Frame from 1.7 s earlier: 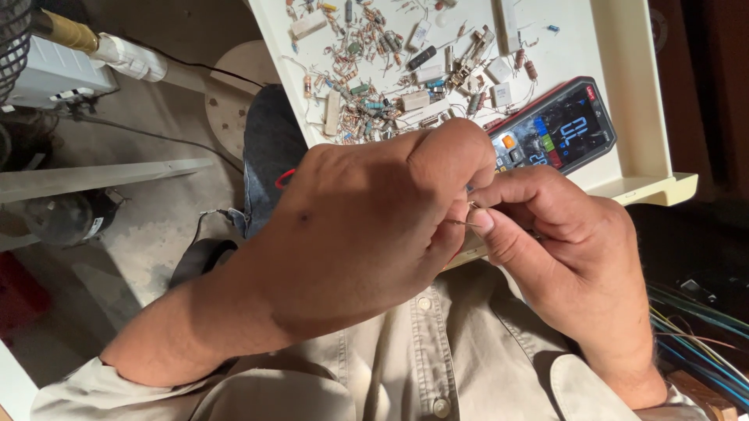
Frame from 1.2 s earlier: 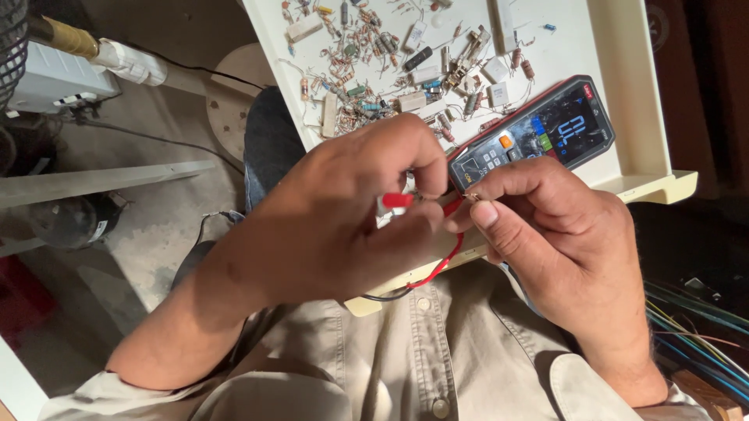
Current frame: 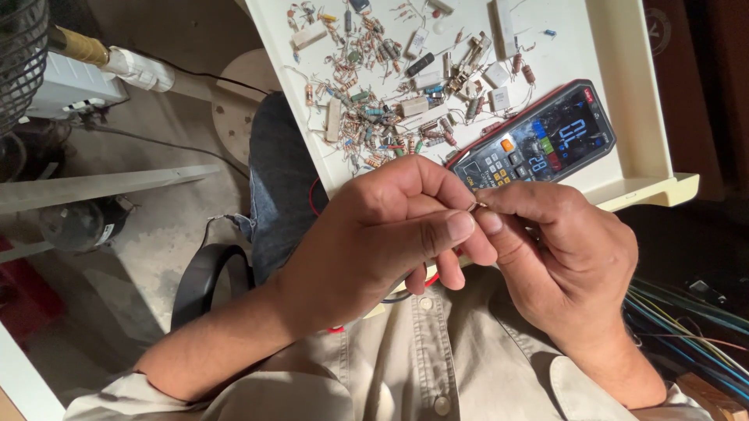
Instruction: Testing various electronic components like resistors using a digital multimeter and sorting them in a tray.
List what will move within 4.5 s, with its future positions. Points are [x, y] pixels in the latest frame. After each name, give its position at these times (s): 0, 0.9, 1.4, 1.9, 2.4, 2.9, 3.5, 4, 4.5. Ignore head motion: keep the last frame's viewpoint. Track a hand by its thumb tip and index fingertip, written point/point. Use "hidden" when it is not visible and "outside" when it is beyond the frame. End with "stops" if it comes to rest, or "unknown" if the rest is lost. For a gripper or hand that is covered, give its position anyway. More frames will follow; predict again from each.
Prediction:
small tan resistor: [479, 205] [480, 209] [458, 218] [452, 223] [453, 222] [454, 222] hidden hidden hidden
left hand: [470, 223]/[468, 220] [468, 222]/[462, 224] [450, 229]/[440, 227] [436, 236]/[424, 229] [437, 236]/[426, 228] [440, 237]/[428, 229] [393, 137]/[385, 114] [377, 129]/[370, 131] [316, 158]/[303, 139]
right hand: [486, 214]/[492, 201] [485, 219]/[490, 208] [483, 227]/[463, 216] [481, 217]/[458, 215] [480, 226]/[463, 213] [481, 224]/[465, 215] [651, 189]/[650, 170] unknown

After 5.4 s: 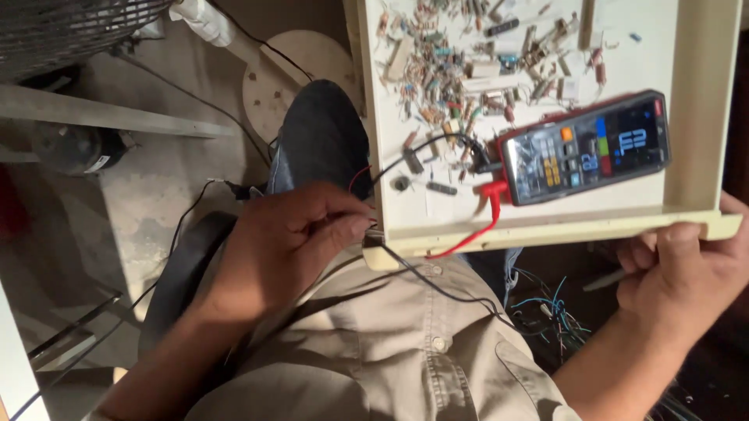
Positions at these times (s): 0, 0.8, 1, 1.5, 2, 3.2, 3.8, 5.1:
red and black digital multimeter: [582, 149] [618, 158] [655, 189] [354, 268] [313, 185] [295, 198] [272, 199] [389, 150]
cream drawer of mixed components: [541, 82] [541, 140] [541, 140] [562, 74] [516, 2] outside hidden hidden
cream drawer of blue and taped resistors: hidden hidden hidden hidden outside outside [611, 14] [531, 123]
black and grey test probe: [607, 280] [582, 281] [575, 282] [556, 284] [517, 124] [529, 114] [579, 216] hidden
left hand: [362, 221]/[365, 215] [533, 200]/[558, 146] [584, 257]/[582, 146] [282, 381]/[290, 201] [285, 261]/[273, 157] [281, 268]/[257, 172] [258, 291]/[229, 168] [324, 265]/[310, 105]
right hand: [680, 206]/[690, 202] [632, 275]/[641, 249] [573, 281]/[558, 280] [575, 170]/[534, 203] outside/[489, 27] outside [686, 100]/[596, 134] [613, 332]/[588, 311]

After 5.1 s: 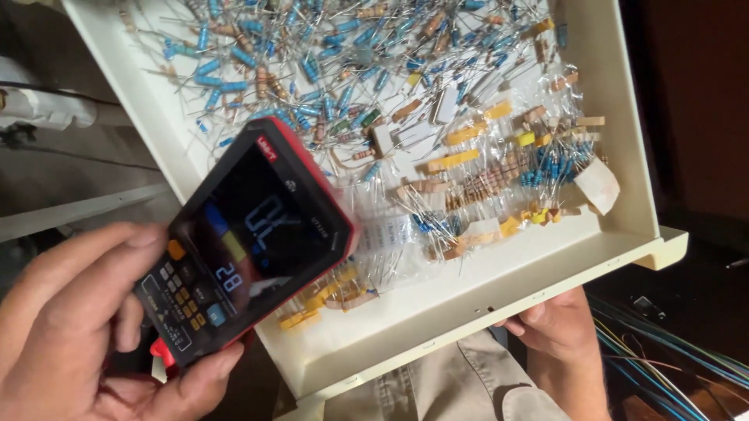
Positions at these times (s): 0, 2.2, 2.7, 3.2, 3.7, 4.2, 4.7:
red and black digital multimeter: [246, 243] hidden hidden [328, 242] [307, 186] [331, 168] [321, 166]
black and grey test probe: hidden [694, 368] [571, 326] [514, 276] [553, 258] [568, 260] [546, 248]
right hand: [531, 307]/[509, 291] [658, 343]/[670, 305] [525, 297]/[514, 283] [461, 243]/[494, 240] [494, 236]/[550, 210] [517, 227]/[583, 203] [506, 234]/[543, 206]

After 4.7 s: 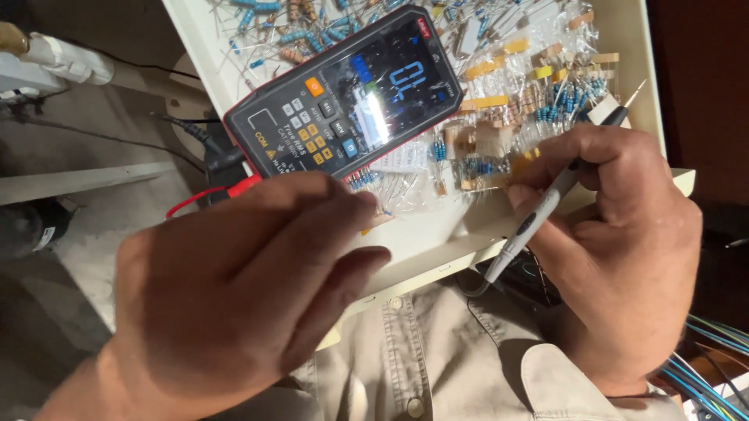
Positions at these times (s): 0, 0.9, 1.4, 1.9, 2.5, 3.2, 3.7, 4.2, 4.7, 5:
red and black digital multimeter: [345, 99] [330, 115] [341, 113] [341, 119] [328, 95] [319, 66] stops
black and grey test probe: [550, 201] [534, 215] [448, 246] [413, 246] [400, 240] [519, 254] [502, 328] [454, 364] [431, 375] [522, 395]
small blue resistor: hidden hidden hidden hidden hidden [458, 211] [428, 277] [384, 313] [363, 327] [349, 308]
left hand: [371, 242]/[357, 228] [295, 212]/[230, 104] [315, 206]/[259, 99] [315, 208]/[265, 111] [317, 190]/[246, 104] [270, 386]/[302, 324] [304, 397]/[340, 364] [302, 371]/[352, 307] [328, 335]/[352, 296] [322, 318]/[328, 298]
right hand: [512, 190]/[549, 159] [501, 172]/[534, 135] [425, 229]/[421, 210] [421, 210]/[391, 201] [399, 214]/[377, 202] [459, 221]/[505, 199] [427, 282]/[482, 263] [387, 323]/[429, 299] [371, 339]/[411, 324] [468, 389]/[478, 262]

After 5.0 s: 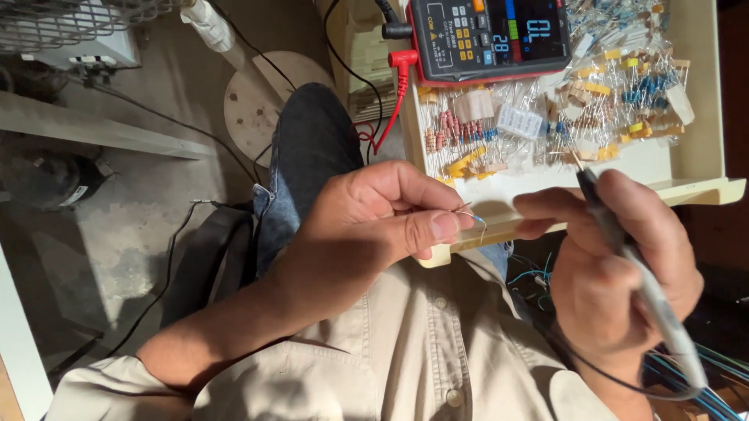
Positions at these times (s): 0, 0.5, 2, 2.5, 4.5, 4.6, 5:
black and grey test probe: [641, 277] [614, 292] [601, 263] [595, 263] hidden [695, 218] [642, 274]
small blue resistor: [479, 220] [475, 195] [475, 195] [472, 197] hidden hidden hidden
left hand: [456, 224]/[457, 215] [451, 204]/[453, 200] [448, 207]/[450, 202] [443, 207]/[448, 203] [447, 157]/[458, 155] [443, 159]/[463, 153] [440, 153]/[462, 147]
right hand: [600, 265]/[599, 188] [521, 265]/[534, 237] [526, 249]/[541, 235] [522, 251]/[540, 237] unknown

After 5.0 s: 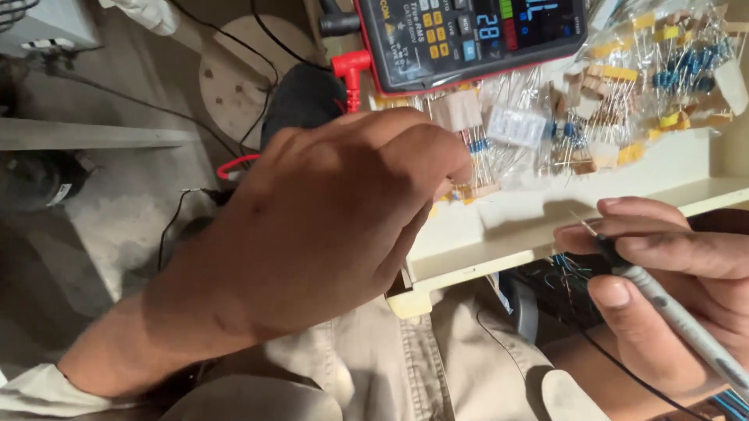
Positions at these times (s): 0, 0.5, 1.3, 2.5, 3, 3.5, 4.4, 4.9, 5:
red and grey test probe: hidden hidden hidden [441, 257] [430, 259] [434, 253] [434, 231] stops
black and grey test probe: [673, 313] [665, 306] [609, 291] [593, 272] [591, 269] [592, 271] [593, 260] stops
left hand: [416, 188]/[445, 177] [427, 175]/[442, 167] [353, 284]/[390, 259] [490, 215]/[497, 162] [482, 201]/[477, 164] [481, 190]/[472, 160] [487, 188]/[486, 148] stops
right hand: [605, 280]/[643, 252] [583, 268]/[604, 237] [539, 252]/[546, 202] [510, 216]/[521, 198] [513, 220]/[525, 193] [507, 217]/[519, 199] [516, 219]/[527, 201] stops

